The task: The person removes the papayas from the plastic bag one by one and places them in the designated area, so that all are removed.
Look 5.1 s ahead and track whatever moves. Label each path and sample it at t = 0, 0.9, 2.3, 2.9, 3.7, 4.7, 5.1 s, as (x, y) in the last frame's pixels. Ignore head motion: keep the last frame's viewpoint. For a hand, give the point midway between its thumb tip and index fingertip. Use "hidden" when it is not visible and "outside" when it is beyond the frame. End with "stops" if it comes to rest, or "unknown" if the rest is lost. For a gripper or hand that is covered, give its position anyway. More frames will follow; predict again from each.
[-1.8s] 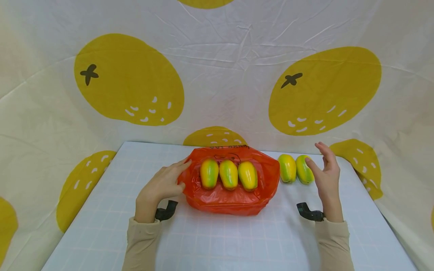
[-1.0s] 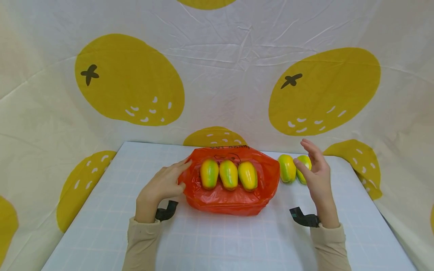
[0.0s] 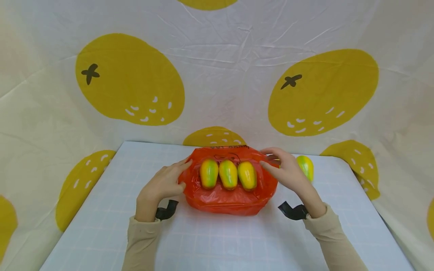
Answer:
right hand: (260, 158) (241, 159) (243, 172) (243, 175) (243, 169) (245, 165) (249, 165)

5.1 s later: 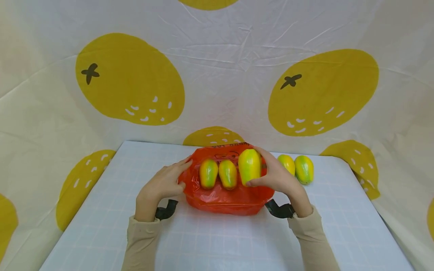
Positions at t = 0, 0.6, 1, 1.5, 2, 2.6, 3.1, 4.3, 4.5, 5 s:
yellow-green papaya: (250, 167) (258, 170) (262, 169) (275, 166) (291, 163) (307, 160) (320, 159) (335, 167) (334, 167) (331, 168)
right hand: (249, 165) (258, 167) (266, 169) (280, 166) (297, 163) (312, 161) (325, 160) (342, 168) (342, 168) (336, 166)

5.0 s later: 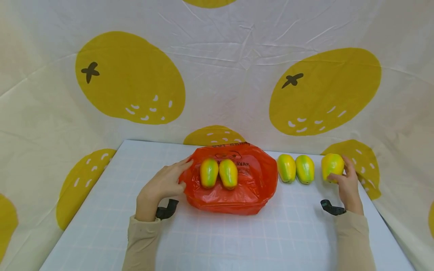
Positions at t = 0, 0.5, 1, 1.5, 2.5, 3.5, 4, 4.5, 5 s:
yellow-green papaya: (332, 168) (325, 170) stops
right hand: (338, 165) (329, 165) (326, 167) (325, 168) (327, 170) (329, 171) (340, 173) (339, 166) (332, 159)

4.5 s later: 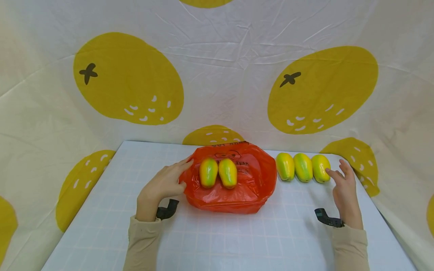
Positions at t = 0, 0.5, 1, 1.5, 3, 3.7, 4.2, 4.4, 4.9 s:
right hand: (338, 163) (330, 157) (320, 149) (298, 141) (233, 146) (223, 165) (224, 169) stops

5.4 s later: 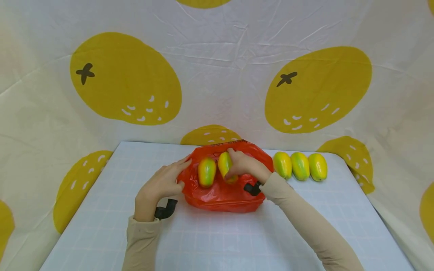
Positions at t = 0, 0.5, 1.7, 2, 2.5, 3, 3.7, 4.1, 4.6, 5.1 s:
yellow-green papaya: (227, 167) (229, 163) (241, 157) (249, 159) (274, 161) (299, 162) (299, 185) (297, 194) (294, 195) (293, 194)
right hand: (225, 164) (227, 161) (240, 156) (250, 159) (276, 160) (303, 163) (303, 184) (299, 191) (294, 192) (293, 191)

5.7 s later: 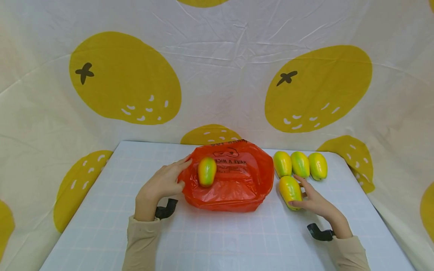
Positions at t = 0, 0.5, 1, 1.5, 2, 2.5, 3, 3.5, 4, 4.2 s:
right hand: (292, 191) (291, 192) (293, 191) (293, 191) (293, 190) (294, 191) (295, 188) (294, 180) (288, 172) (284, 168)

